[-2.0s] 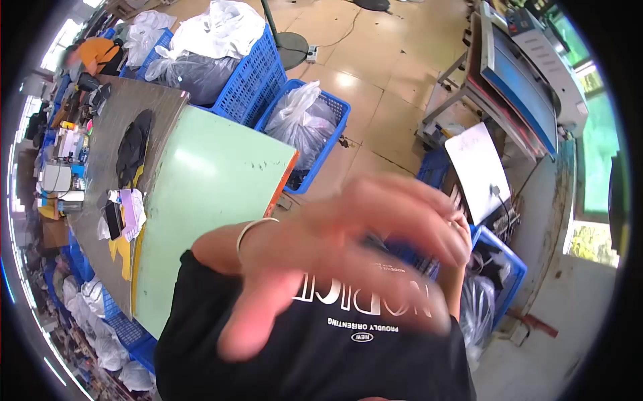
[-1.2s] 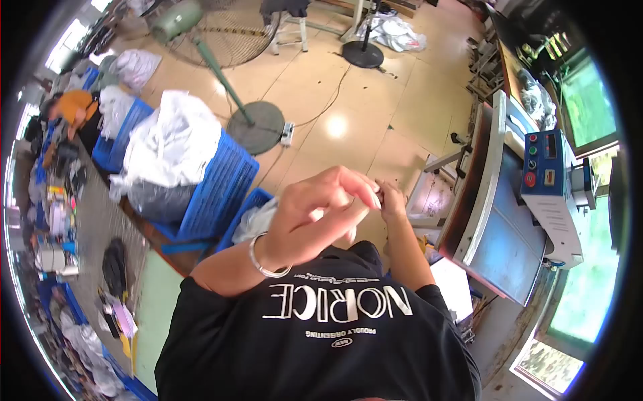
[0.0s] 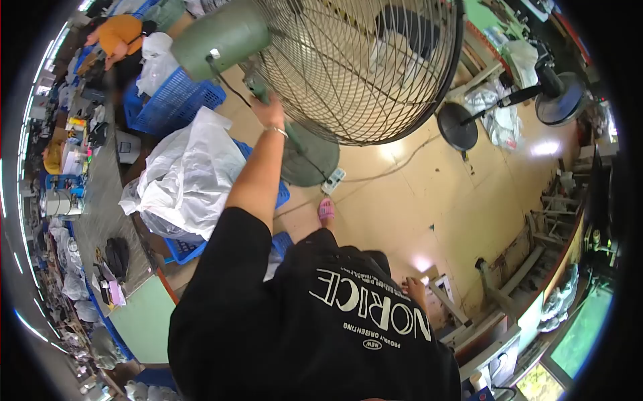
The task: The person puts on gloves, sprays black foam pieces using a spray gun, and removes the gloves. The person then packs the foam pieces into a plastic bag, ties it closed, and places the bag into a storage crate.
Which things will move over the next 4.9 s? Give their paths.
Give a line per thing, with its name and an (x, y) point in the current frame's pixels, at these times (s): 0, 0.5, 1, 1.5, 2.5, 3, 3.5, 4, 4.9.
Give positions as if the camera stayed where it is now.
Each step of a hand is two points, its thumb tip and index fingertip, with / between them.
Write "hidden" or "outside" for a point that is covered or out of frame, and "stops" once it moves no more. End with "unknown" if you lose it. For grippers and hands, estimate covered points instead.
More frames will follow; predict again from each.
large green pedestal fan: (316, 65) (335, 89) (335, 88) (283, 54) (259, 12) (253, 2) (250, 4) (241, 12) (256, 1)
left hand: (271, 92)/(259, 92) (267, 83)/(265, 87) (263, 76)/(261, 77) (247, 66)/(244, 62) (241, 69)/(240, 65) (238, 68)/(238, 65) (238, 65)/(238, 63) (248, 55)/(248, 53) (245, 51)/(246, 51)
right hand: (409, 277)/(405, 278) (421, 257)/(417, 259) (408, 265)/(406, 267) (370, 271)/(367, 273) (349, 265)/(347, 267) (343, 259)/(343, 260) (346, 268)/(346, 268) (352, 260)/(352, 261) (357, 253)/(357, 254)

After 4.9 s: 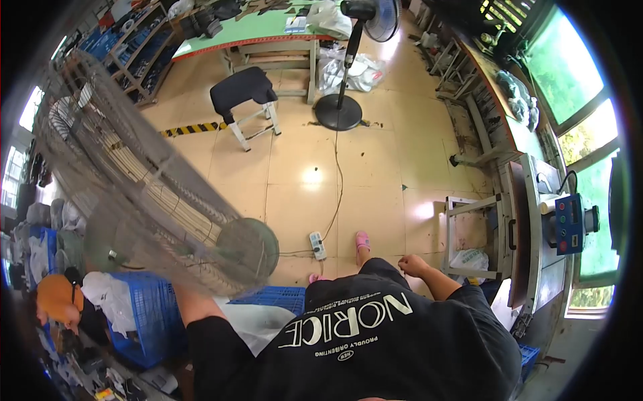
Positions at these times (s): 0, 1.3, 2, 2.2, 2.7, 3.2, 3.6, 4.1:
large green pedestal fan: (151, 195) (379, 119) stops
left hand: (173, 236)/(173, 235) (367, 179)/(368, 189) (395, 94)/(391, 97) (424, 61)/(421, 62) (424, 64)/(420, 66) (449, 44)/(448, 47) (454, 47)/(456, 51) (431, 34)/(428, 41)
right hand: (399, 264)/(399, 265) (452, 212)/(451, 218) (472, 155)/(469, 158) (473, 154)/(472, 157) (481, 68)/(483, 68) (472, 49)/(477, 50) stops

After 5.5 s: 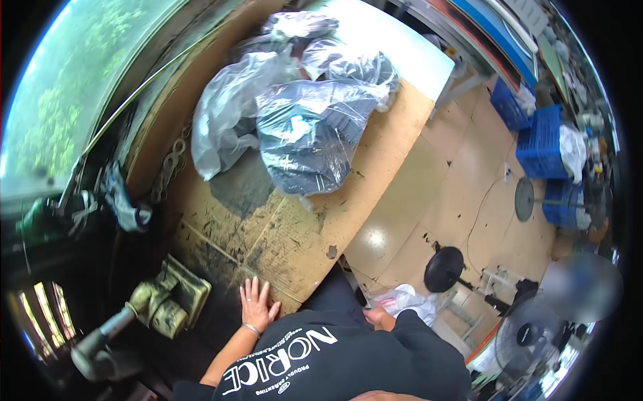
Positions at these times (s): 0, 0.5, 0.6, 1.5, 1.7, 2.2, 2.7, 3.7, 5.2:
large clear bag of black foam with blue label: (311, 135) (311, 135) (311, 135) (286, 147) (283, 148) (283, 148) (283, 148) (254, 176) (268, 184)
small clear bag of stacked black foam: (362, 70) (362, 70) (362, 70) (362, 70) (362, 70) (370, 105) (376, 108) stops
small knotted bag of black foam with blue label: (323, 57) (323, 57) (323, 57) (323, 57) (323, 57) (323, 57) (331, 52) (318, 71) (318, 71)
knotted translucent bag with few foam pieces: (233, 105) (233, 105) (233, 105) (233, 105) (233, 105) (233, 105) (233, 105) (233, 105) (248, 110)
left hand: (279, 304)/(266, 283) (278, 311)/(268, 283) (282, 310)/(269, 283) (301, 306)/(266, 280) (300, 307)/(266, 280) (292, 306)/(267, 279) (270, 248)/(246, 230) (300, 171)/(292, 167) (271, 81)/(262, 72)
right hand: (363, 310)/(373, 314) (357, 284)/(366, 290) (356, 283)/(365, 287) (300, 222)/(304, 183) (333, 175)/(338, 169) (370, 152)/(367, 131) (350, 61)/(352, 33) (316, 25)/outside (328, 17)/(323, 19)

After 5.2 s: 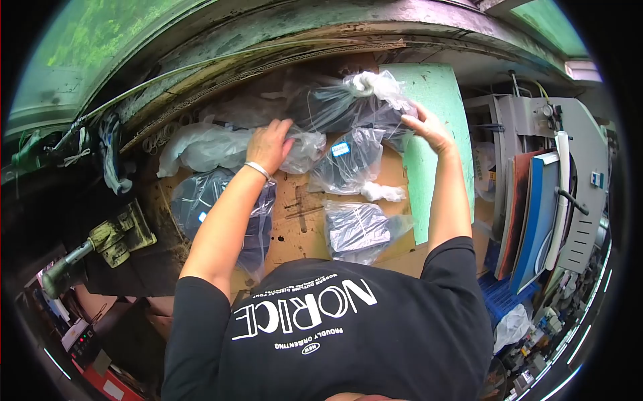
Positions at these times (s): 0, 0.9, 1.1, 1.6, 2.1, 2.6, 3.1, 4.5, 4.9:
knotted translucent bag with few foam pieces: (256, 148) (175, 171) (189, 188) (241, 145) (367, 100) (357, 107) (350, 106) (289, 119) (289, 119)
long translucent bag with black foam: (306, 104) (306, 104) (306, 104) (260, 122) (224, 140) (219, 142) (216, 135) (174, 149) (132, 156)
crumpled translucent plastic bag: hidden hidden hidden hidden (172, 163) (174, 162) (172, 154) (195, 239) (251, 137)
left hand: (292, 141)/(292, 127) (159, 164)/(160, 151) (198, 172)/(189, 171) (183, 134)/(192, 124) (236, 147)/(215, 114) (233, 140)/(234, 121) (240, 141)/(244, 119) (149, 191)/(172, 146) (111, 196)/(120, 157)
right hand: (404, 117)/(403, 104) (343, 169)/(345, 146) (248, 196)/(248, 150) (301, 138)/(293, 125) (389, 142)/(378, 127) (384, 144)/(372, 127) (371, 145)/(359, 136) (213, 217)/(213, 180) (274, 155)/(279, 145)

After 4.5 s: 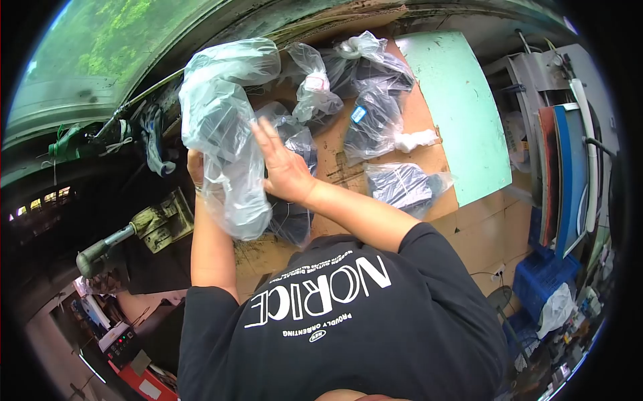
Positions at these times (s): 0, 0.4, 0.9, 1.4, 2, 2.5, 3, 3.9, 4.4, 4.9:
large clear bag of black foam with blue label: (289, 175) (289, 175) (289, 175) (289, 175) (268, 186) (271, 145) stops
small clear bag of stacked black foam: (404, 189) (404, 189) (404, 189) (404, 189) (404, 189) (404, 189) (404, 189) (404, 189) (401, 204) (404, 194)
long translucent bag with black foam: (221, 100) (181, 115) (180, 162) (199, 210) (211, 215) (207, 187) (196, 187) (210, 173) (207, 187) hidden
crumpled translucent plastic bag: (239, 195) (288, 104) (253, 126) (247, 125) (278, 129) hidden hidden hidden hidden hidden
left hand: (196, 145)/(216, 111) (157, 159)/(166, 128) (170, 197)/(183, 170) (190, 243)/(203, 218) (230, 233)/(244, 215) (230, 194)/(249, 173) (204, 196)/(216, 183) (271, 179)/(263, 162) (383, 204)/(382, 193) (369, 202)/(356, 191)
right hand: (258, 173)/(257, 135) (311, 120)/(315, 112) (289, 123)/(285, 119) (276, 128)/(282, 116) (272, 136)/(285, 143) (300, 88)/(299, 93) (323, 144)/(320, 141) (438, 223)/(446, 215) (415, 226)/(419, 203) (454, 255)/(451, 247)

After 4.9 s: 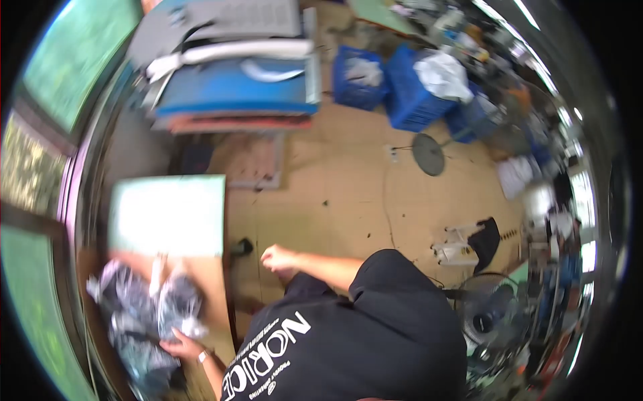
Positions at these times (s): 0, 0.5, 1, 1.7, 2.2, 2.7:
small clear bag of stacked black foam: (181, 304) (140, 303) hidden hidden hidden hidden
left hand: (171, 335)/(163, 337) (174, 316)/(167, 302) (280, 232)/(267, 237) (516, 87)/(519, 73) (543, 108)/(548, 101) (557, 155)/(562, 157)
right hand: (264, 263)/(261, 261) (331, 246)/(332, 243) (409, 240)/(408, 242) (451, 243)/(448, 243) (454, 231)/(451, 233) (489, 223)/(487, 224)

